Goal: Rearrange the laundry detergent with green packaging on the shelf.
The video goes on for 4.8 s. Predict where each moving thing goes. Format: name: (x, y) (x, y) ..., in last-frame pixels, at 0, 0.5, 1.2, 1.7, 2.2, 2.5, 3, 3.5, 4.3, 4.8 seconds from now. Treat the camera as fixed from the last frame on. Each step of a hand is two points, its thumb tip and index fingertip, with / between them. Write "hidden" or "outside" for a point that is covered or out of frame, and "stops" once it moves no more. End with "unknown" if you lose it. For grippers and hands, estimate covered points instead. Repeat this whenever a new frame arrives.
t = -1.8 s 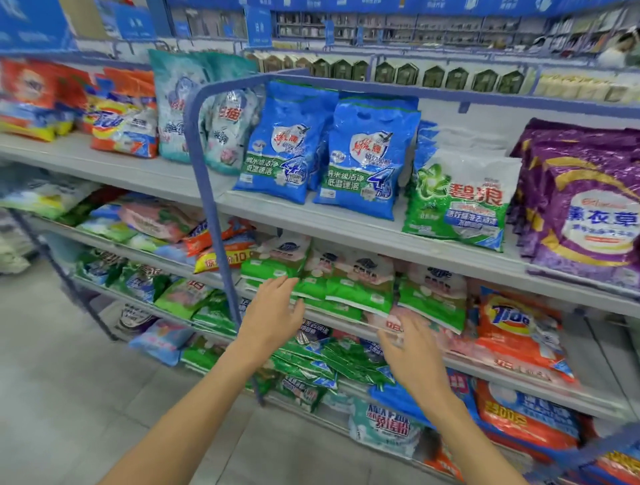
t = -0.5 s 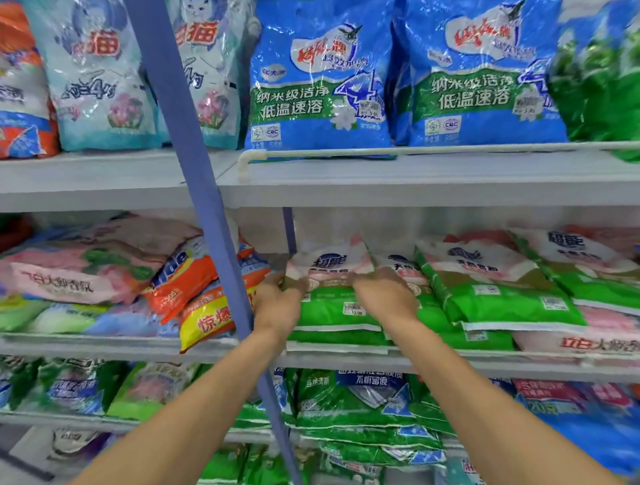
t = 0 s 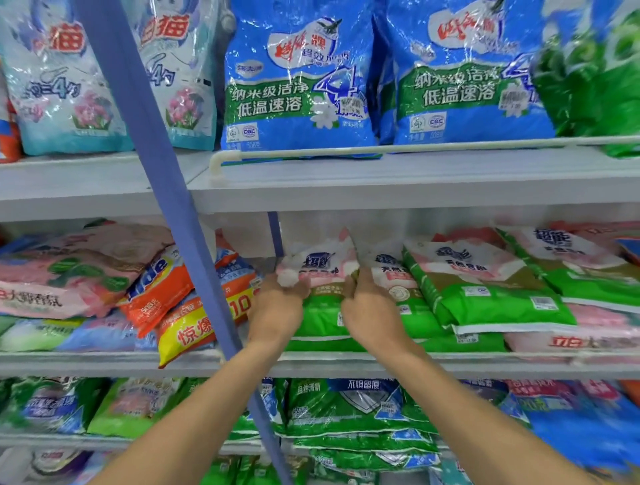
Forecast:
green and white soap powder bag: (320, 290) (332, 287) (305, 323) stops
green and white soap powder bag: (402, 293) (402, 293) (402, 293) (402, 293) (402, 293) (403, 296) (440, 285) (440, 290) (431, 290) (456, 289)
green and white soap powder bag: (480, 283) (480, 283) (494, 290) (327, 273) (313, 275) (322, 273) (315, 274) stops
left hand: (303, 273)/(289, 276) (321, 286)/(310, 289) (478, 275)/(461, 270) (289, 228)/(285, 223) (267, 263)/(265, 261) (291, 257)/(274, 268) (385, 281)/(369, 267) (393, 264)/(357, 270) (361, 257)/(344, 275) (437, 286)/(396, 297)
right hand: (347, 281)/(355, 261) (405, 276)/(408, 262) (500, 259)/(495, 284) (345, 268)/(341, 264) (344, 255)/(353, 271) (397, 265)/(420, 266) (435, 261)/(447, 260) (452, 272)/(442, 280) (459, 303)/(461, 298) (471, 291)/(479, 301)

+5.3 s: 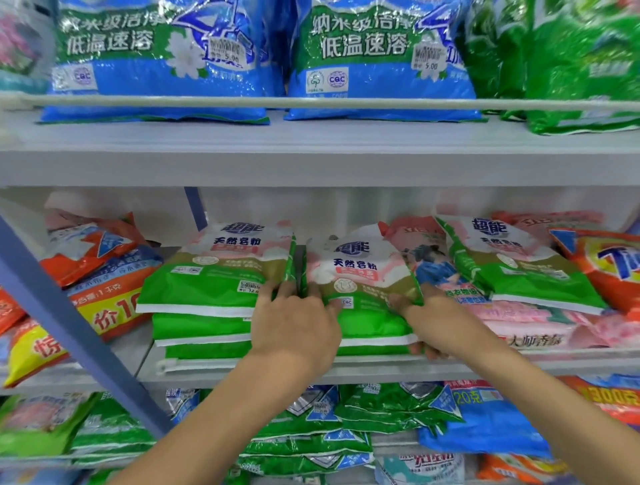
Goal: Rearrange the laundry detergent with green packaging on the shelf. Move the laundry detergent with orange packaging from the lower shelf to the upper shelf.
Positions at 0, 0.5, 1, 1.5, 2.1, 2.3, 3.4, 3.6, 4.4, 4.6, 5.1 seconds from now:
green and white soap powder bag: (360, 288) (359, 289) (355, 282) (371, 331) stops
green and white soap powder bag: (515, 262) (515, 262) (504, 259) (521, 266) (358, 265) (357, 266) (345, 261) (349, 263) (349, 271) stops
small orange Tide detergent bag: (605, 266) (605, 266) (605, 266) (605, 266) (605, 266) (605, 266) (605, 266) (605, 266) outside outside outside
left hand: (323, 301)/(322, 296) (353, 272)/(337, 254) (427, 253)/(418, 272) (486, 258)/(508, 253) (326, 265)/(320, 253) (323, 272)/(322, 243) (360, 290)/(356, 258) (361, 292)/(353, 257) (617, 264)/(620, 295) outside/(629, 284) outside
right hand: (390, 298)/(403, 305) (372, 261)/(380, 253) (546, 249)/(570, 264) (560, 289)/(526, 267) (400, 277)/(404, 262) (386, 284)/(388, 256) (374, 272)/(361, 260) (382, 289)/(376, 264) outside outside outside

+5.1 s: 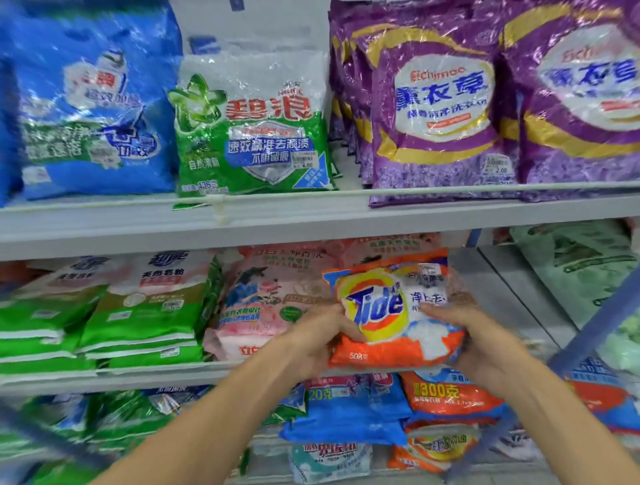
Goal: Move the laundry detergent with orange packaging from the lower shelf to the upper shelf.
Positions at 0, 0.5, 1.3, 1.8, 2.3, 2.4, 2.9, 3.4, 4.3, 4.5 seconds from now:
small orange Tide detergent bag: (392, 312) (219, 344) hidden hidden outside outside outside outside outside outside
left hand: (367, 346)/(374, 324) (122, 426)/(152, 388) unknown
right hand: (416, 321)/(409, 313) (241, 401)/(249, 329) unknown

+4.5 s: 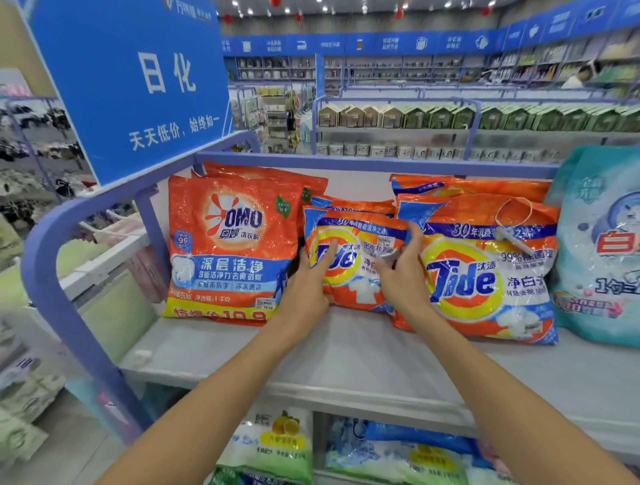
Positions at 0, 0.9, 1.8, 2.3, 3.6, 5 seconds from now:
blue detergent bag: (420, 438) (420, 438) (420, 438) (418, 409) outside outside
left hand: (323, 295)/(335, 239) (348, 330)/(333, 302) outside/(389, 451) (410, 426)/(385, 405) outside outside
right hand: (380, 260)/(407, 222) (388, 345)/(386, 316) outside/(493, 480) (433, 432)/(456, 402) outside outside

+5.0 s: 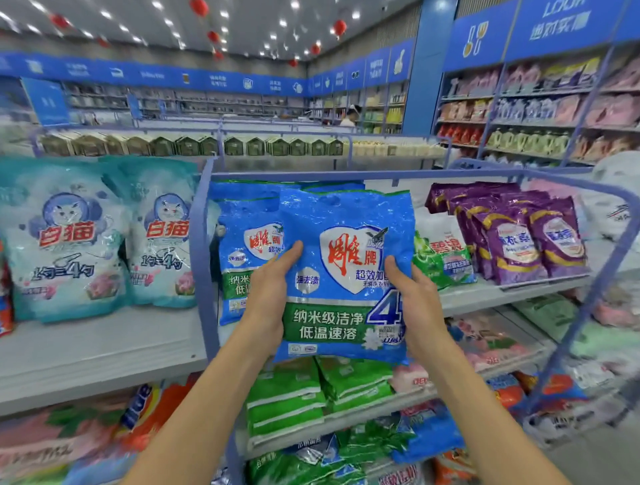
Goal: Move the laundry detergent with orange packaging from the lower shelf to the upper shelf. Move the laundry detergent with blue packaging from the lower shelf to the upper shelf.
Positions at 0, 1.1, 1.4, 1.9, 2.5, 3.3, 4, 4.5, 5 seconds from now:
blue detergent bag: (345, 275) (358, 256) stops
pink spouted detergent pouch: (55, 440) (55, 440) (55, 440) (55, 440) (55, 440) (55, 440) (38, 428) (49, 426) (20, 471)
left hand: (307, 243)/(308, 245) (365, 292)/(325, 262) (360, 288)/(317, 252) (353, 327)/(330, 299) outside outside outside outside outside
right hand: (385, 258)/(379, 253) (384, 291)/(393, 258) (380, 286)/(390, 255) (388, 321)/(388, 294) outside/(200, 446) outside/(94, 453) (38, 424)/(72, 439) (25, 462)/(76, 425) outside/(54, 454)

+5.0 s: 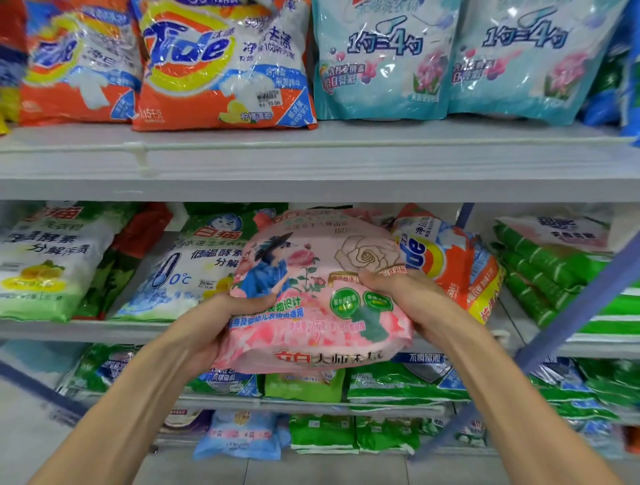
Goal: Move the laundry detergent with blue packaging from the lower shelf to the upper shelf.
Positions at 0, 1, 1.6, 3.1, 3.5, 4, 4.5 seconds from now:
pink spouted detergent pouch: (320, 290) (525, 444) outside outside outside stops
left hand: (279, 306)/(287, 300) outside outside outside outside outside outside
right hand: (347, 268)/(358, 281) outside unknown

